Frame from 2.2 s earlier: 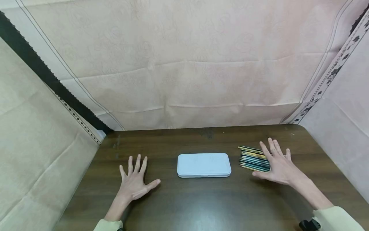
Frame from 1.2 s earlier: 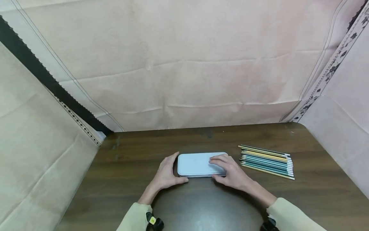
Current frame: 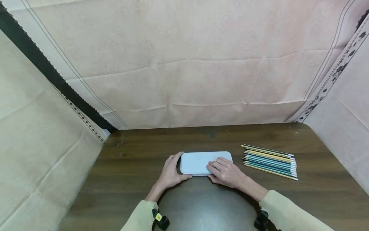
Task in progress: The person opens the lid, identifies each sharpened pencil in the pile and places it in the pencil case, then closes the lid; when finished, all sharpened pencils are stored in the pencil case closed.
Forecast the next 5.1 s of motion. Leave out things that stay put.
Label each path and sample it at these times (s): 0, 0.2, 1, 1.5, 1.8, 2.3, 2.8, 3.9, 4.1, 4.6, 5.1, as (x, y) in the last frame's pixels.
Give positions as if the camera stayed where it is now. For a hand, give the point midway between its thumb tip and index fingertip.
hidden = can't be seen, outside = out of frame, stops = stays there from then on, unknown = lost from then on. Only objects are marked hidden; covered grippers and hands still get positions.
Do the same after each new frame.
yellow pencil: (270, 172) (270, 172) (270, 172) (270, 172) (270, 172) (270, 172) (270, 172) (269, 176) (269, 176) (256, 171) (230, 165)
right hand: (206, 171) (206, 171) (222, 146) (228, 137) (228, 138) (228, 139) (259, 165) (279, 177) (279, 177) (261, 171) (238, 165)

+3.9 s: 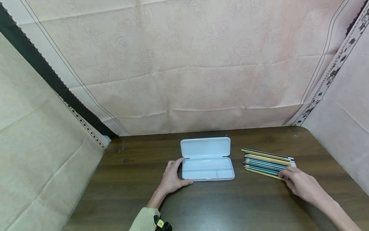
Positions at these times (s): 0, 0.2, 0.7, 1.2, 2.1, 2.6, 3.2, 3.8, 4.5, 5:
yellow pencil: (270, 176) (270, 176) (256, 172) (231, 167) (209, 168) stops
right hand: (280, 180) (280, 180) (262, 173) (239, 168) (216, 168) (213, 168) (218, 165) (268, 171) (281, 177) (281, 179)

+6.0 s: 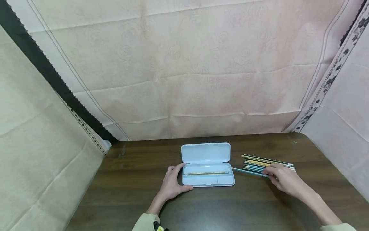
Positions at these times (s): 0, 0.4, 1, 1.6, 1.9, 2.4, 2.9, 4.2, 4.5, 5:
teal pencil: (257, 174) (244, 172) (227, 172) (211, 173) (207, 174) stops
right hand: (265, 176) (253, 174) (236, 172) (223, 172) (220, 173) (219, 174) (220, 173) (278, 181) stops

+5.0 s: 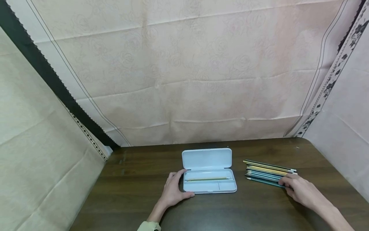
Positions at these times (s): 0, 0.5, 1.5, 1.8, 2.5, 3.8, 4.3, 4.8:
teal pencil: (272, 184) (268, 181) (251, 178) (244, 177) (228, 176) (212, 177) stops
right hand: (281, 188) (276, 184) (255, 180) (249, 179) (236, 177) (219, 177) (216, 177) (220, 175)

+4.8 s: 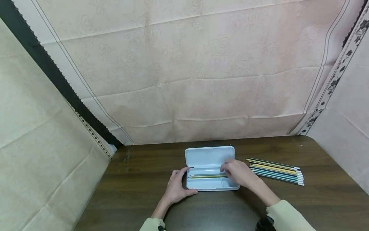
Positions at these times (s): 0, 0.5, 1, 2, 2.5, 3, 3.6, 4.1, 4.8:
right hand: (223, 173) (260, 174) (280, 179) (290, 182) (289, 182) (289, 181) (289, 182) (289, 181) (282, 178)

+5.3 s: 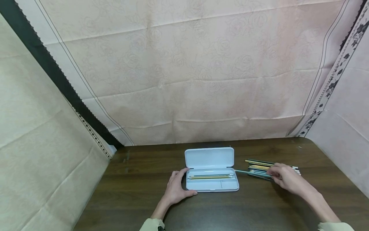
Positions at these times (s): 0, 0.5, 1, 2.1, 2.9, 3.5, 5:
teal pencil: (259, 175) (249, 173) (238, 173) (217, 175) (211, 174) stops
right hand: (268, 176) (256, 175) (246, 175) (228, 175) (224, 176) (229, 171) (285, 179)

